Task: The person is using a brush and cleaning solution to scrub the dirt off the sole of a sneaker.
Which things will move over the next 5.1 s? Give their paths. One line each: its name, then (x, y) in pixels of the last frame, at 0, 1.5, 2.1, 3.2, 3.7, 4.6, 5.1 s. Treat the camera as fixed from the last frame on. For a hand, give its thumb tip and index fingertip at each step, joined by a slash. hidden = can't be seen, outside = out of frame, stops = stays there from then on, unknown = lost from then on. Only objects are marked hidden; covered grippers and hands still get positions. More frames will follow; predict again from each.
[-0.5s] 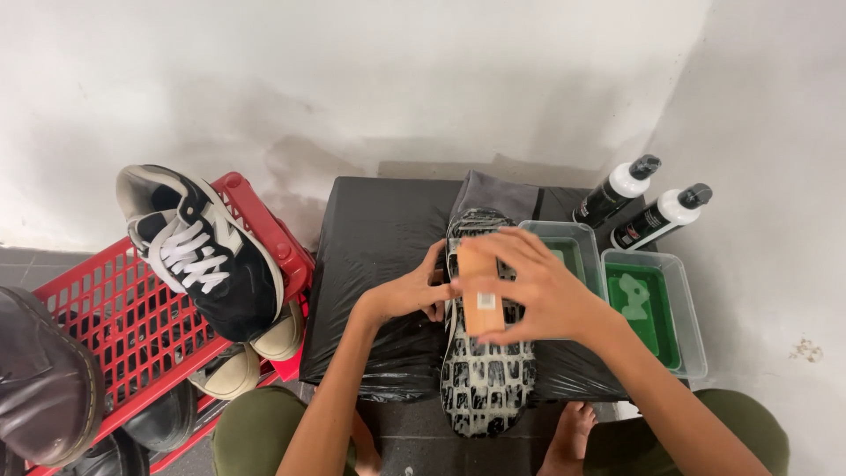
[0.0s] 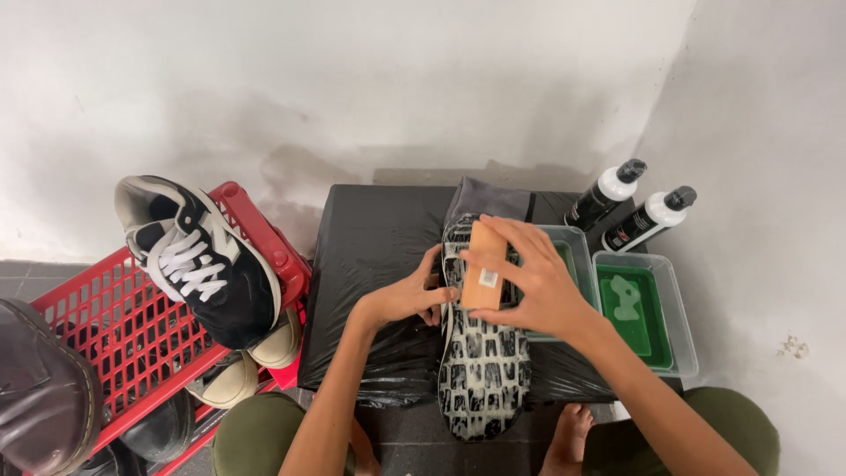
black and white sneaker with soapy sole: (484, 331) (478, 327) (474, 325) (480, 325) (472, 323) (473, 339) (411, 333)
wooden scrub brush: (484, 267) (505, 316) (492, 349) (504, 337) (503, 338) (516, 336) (525, 304)
left hand: (458, 290)/(439, 248) (458, 290)/(439, 248) (454, 292)/(439, 246) (459, 291)/(442, 250) (449, 293)/(437, 254) (463, 297)/(439, 257) (399, 299)/(374, 247)
right hand: (469, 312)/(464, 259) (506, 363)/(482, 313) (494, 397)/(469, 350) (495, 369)/(488, 315) (494, 368)/(491, 311) (505, 352)/(503, 298) (524, 317)/(553, 257)

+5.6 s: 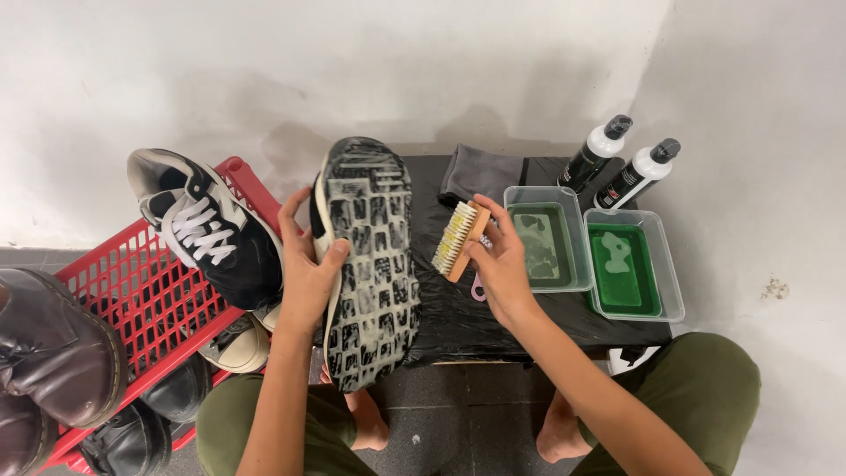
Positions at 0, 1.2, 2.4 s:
black and white sneaker with soapy sole: (366, 264) (353, 260) (400, 265)
wooden scrub brush: (460, 241) (417, 230) hidden
left hand: (351, 234)/(311, 187) (359, 242)/(298, 185) (394, 262)/(359, 210)
right hand: (466, 243)/(477, 198) (435, 225)/(433, 194) (429, 236)/(439, 191)

